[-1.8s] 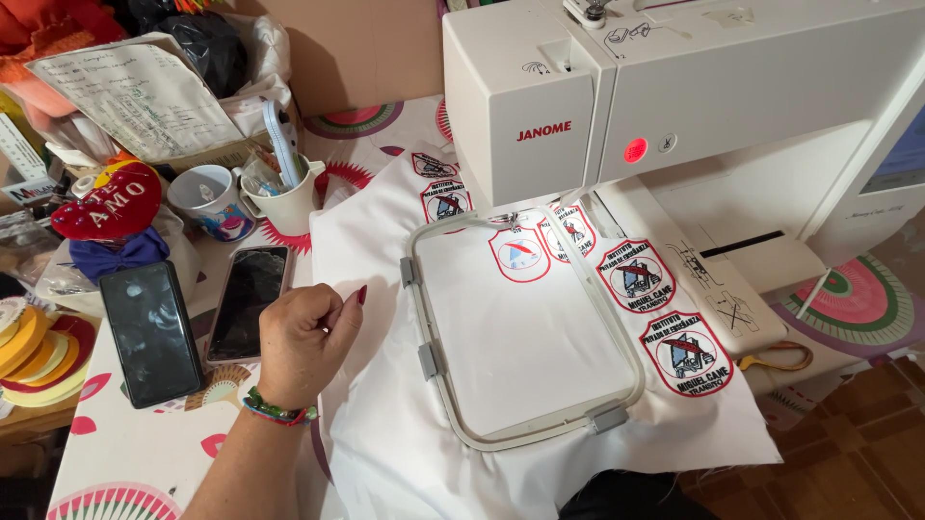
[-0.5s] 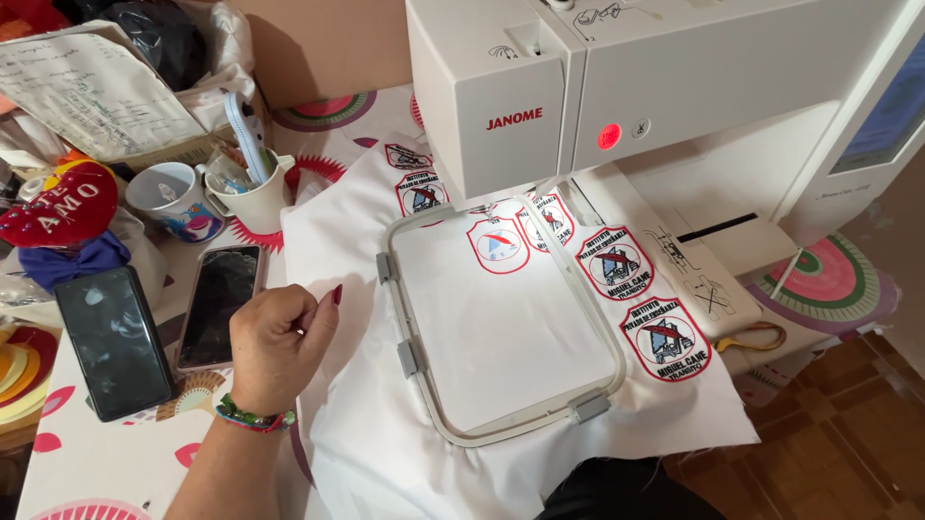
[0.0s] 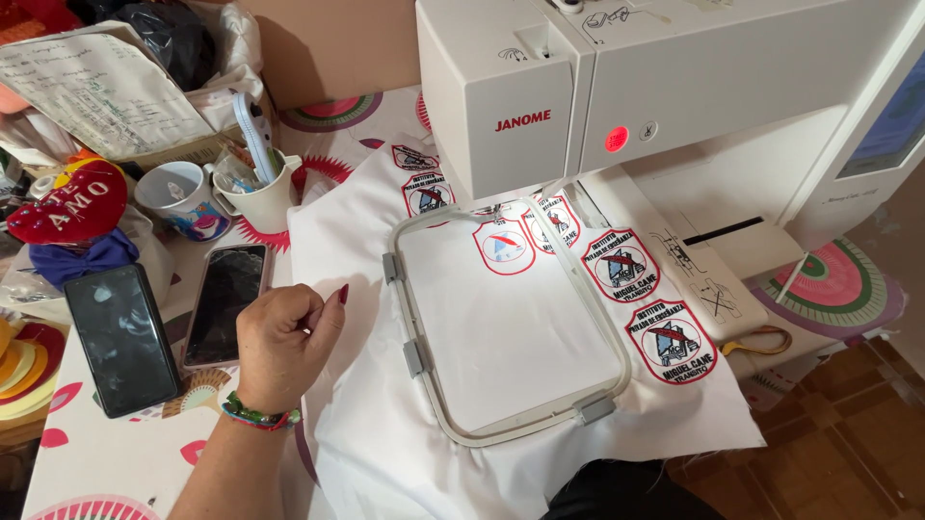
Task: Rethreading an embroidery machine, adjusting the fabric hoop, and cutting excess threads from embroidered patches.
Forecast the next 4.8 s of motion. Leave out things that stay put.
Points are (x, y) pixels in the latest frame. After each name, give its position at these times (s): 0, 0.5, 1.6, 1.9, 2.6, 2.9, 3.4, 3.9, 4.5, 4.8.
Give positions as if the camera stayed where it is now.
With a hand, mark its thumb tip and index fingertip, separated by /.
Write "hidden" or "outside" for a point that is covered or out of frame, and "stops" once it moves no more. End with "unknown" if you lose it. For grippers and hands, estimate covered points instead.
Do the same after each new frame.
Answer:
gold-handled scissors: (749, 344) (749, 344) (749, 344) (757, 357) (838, 475) outside outside outside outside outside
fabric strip with two embroidered patches: (646, 303) (646, 303) (646, 303) (646, 303) (646, 303) (646, 303) (646, 303) (640, 389) (606, 349) (617, 357)
left hand: (337, 289)/(311, 336) (337, 288)/(311, 334) (330, 291)/(299, 338) (330, 295)/(295, 341) (325, 291)/(290, 339) (329, 294)/(296, 340) (322, 289)/(296, 333) (654, 387)/(787, 376) (610, 408)/(692, 314) (678, 419)/(677, 418)

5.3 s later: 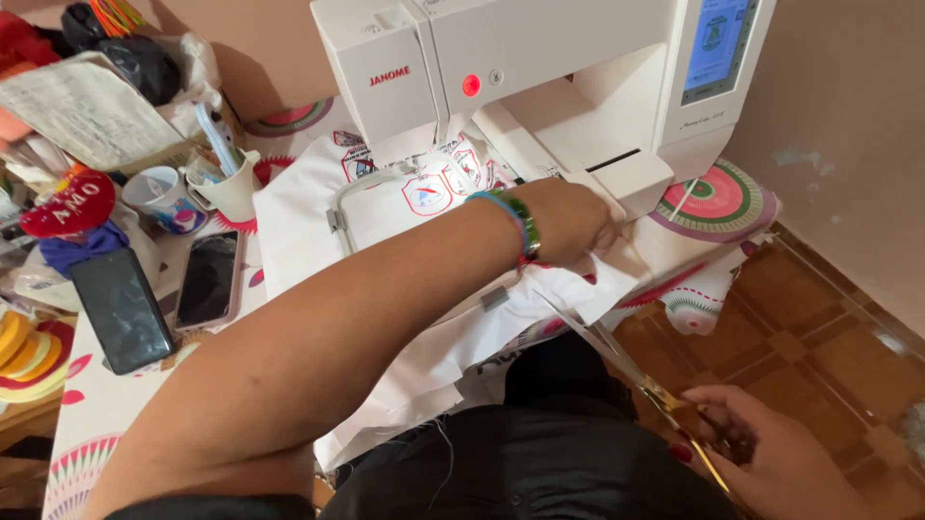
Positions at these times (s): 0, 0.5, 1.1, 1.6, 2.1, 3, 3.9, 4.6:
gold-handled scissors: (658, 396) (623, 355) (618, 352) (602, 334) (601, 329) (567, 299) (557, 276) (546, 267)
fabric strip with two embroidered patches: (596, 260) (529, 193) (521, 190) (517, 189) (516, 186) (517, 185) (506, 177) (613, 235)
left hand: (591, 279)/(586, 258) (597, 277)/(592, 264) (596, 277)/(587, 260) (596, 278)/(589, 263) (597, 271)/(593, 256) (606, 269)/(590, 251) (612, 239)/(601, 231) (624, 227)/(623, 218)
right hand: (683, 450)/(681, 405) (647, 406)/(640, 383) (662, 407)/(645, 369) (629, 382)/(634, 348) (629, 367)/(633, 332) (591, 348)/(606, 310) (575, 305)/(574, 277) (557, 294)/(567, 263)

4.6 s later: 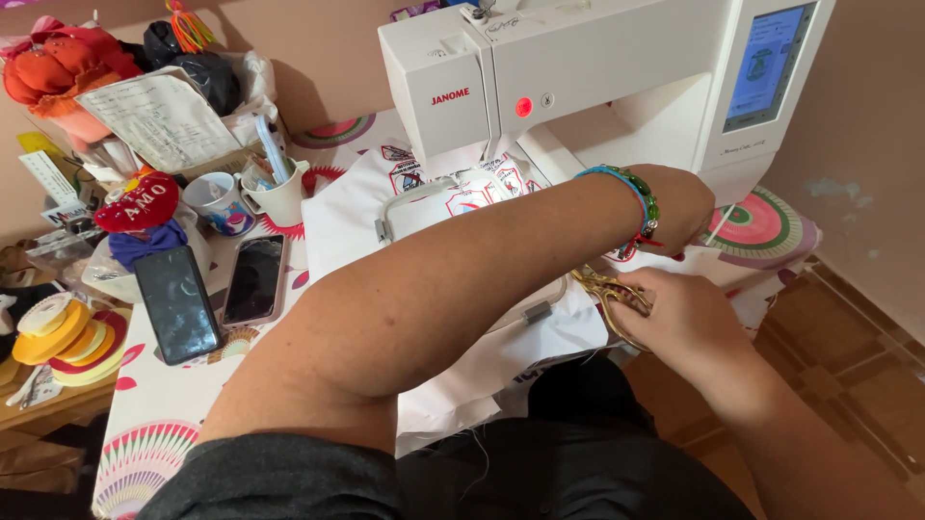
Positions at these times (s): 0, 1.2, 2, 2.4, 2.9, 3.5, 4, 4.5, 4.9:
gold-handled scissors: (596, 285) (590, 275) (823, 401) (762, 342) (695, 290) (642, 266) (630, 182) (655, 196) (646, 294)
fabric strip with two embroidered patches: (658, 257) (676, 244) (572, 251) (513, 254) (499, 242) (484, 240) (493, 241) (489, 255) (501, 241)
left hand: (674, 249)/(672, 240) (681, 238)/(681, 229) (626, 280)/(594, 288) (516, 247)/(474, 222) (508, 231)/(493, 237) (469, 226)/(477, 227) (483, 223)/(511, 200) (511, 226)/(493, 227) (514, 218)/(499, 228)
right hand: (608, 311)/(617, 281) (601, 290)/(607, 266) (843, 405)/(824, 366) (798, 418)/(767, 363) (756, 346)/(737, 299) (709, 285)/(706, 242) (698, 171)/(673, 139) (717, 188)/(702, 202) (672, 330)/(647, 365)

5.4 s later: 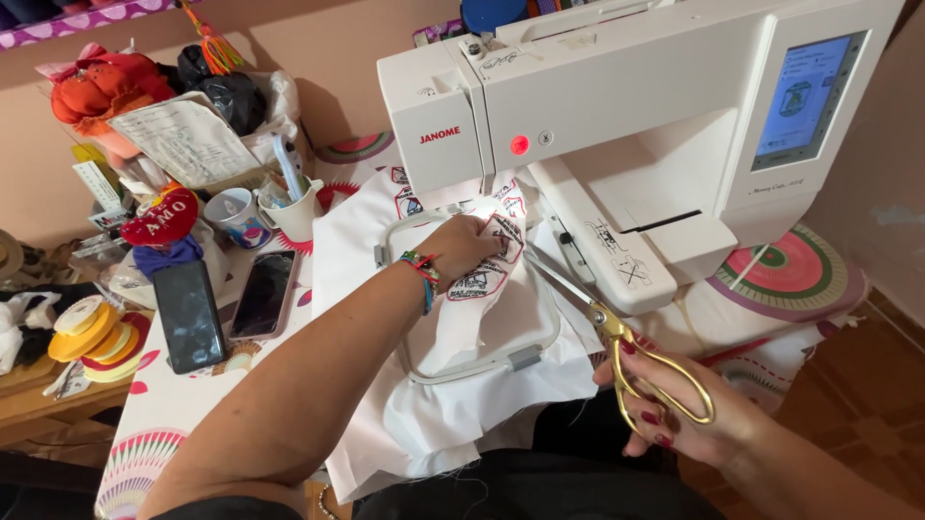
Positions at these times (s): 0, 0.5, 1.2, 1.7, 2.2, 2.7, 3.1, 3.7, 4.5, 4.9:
gold-handled scissors: (601, 315) (592, 315) (586, 314) (585, 313) (581, 303) (570, 295) (569, 296) (571, 294) (564, 284) (560, 281)
left hand: (503, 243)/(494, 255) (503, 248)/(483, 259) (500, 248)/(495, 260) (500, 248)/(475, 256) (510, 253)/(472, 252) (513, 255)/(496, 264) (512, 256)/(482, 257) (508, 260)/(498, 264) (500, 258)/(502, 256) (504, 255)/(506, 252)
right hand: (624, 348)/(598, 382) (604, 347)/(587, 374) (600, 344)/(579, 380) (600, 343)/(584, 380) (599, 333)/(579, 364) (578, 323)/(589, 354) (588, 326)/(567, 339) (590, 319)/(589, 347) (576, 301)/(576, 331) (573, 303)/(572, 330)

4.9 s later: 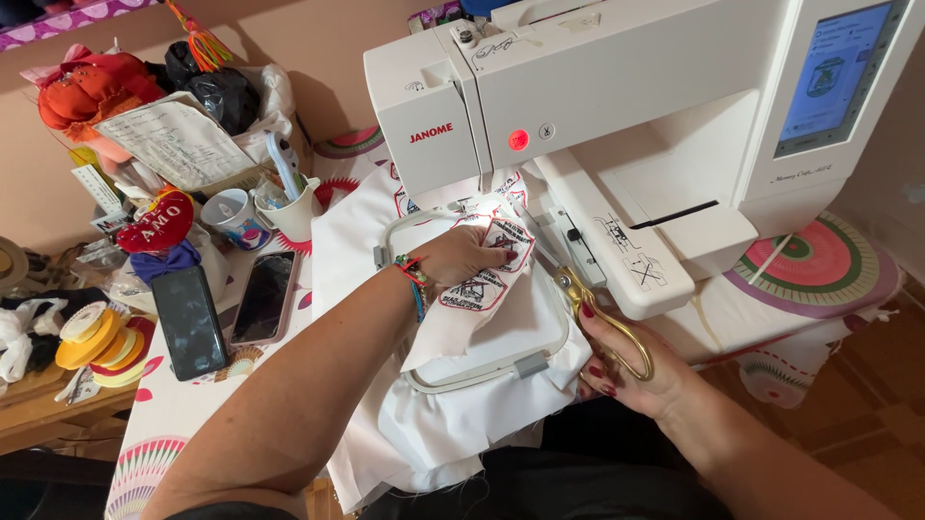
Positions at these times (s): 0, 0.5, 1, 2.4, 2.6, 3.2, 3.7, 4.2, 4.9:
gold-handled scissors: (568, 282) (568, 280) (571, 279) (591, 431) (431, 437) (403, 374) (375, 501) (342, 507) (343, 503)
fabric strip with two embroidered patches: (488, 272) (488, 269) (487, 267) (269, 468) (287, 491) (318, 515) outside (215, 517) (236, 500)
left hand: (509, 252)/(511, 248) (509, 251)/(512, 249) (506, 252)/(508, 251) (271, 475)/(281, 394) (272, 500)/(271, 469) outside outside outside (224, 516)/(235, 518)
right hand: (582, 305)/(581, 333) (578, 297)/(575, 329) (580, 301)/(572, 328) outside/(563, 492) outside/(418, 514) (368, 472)/(380, 417) outside outside outside

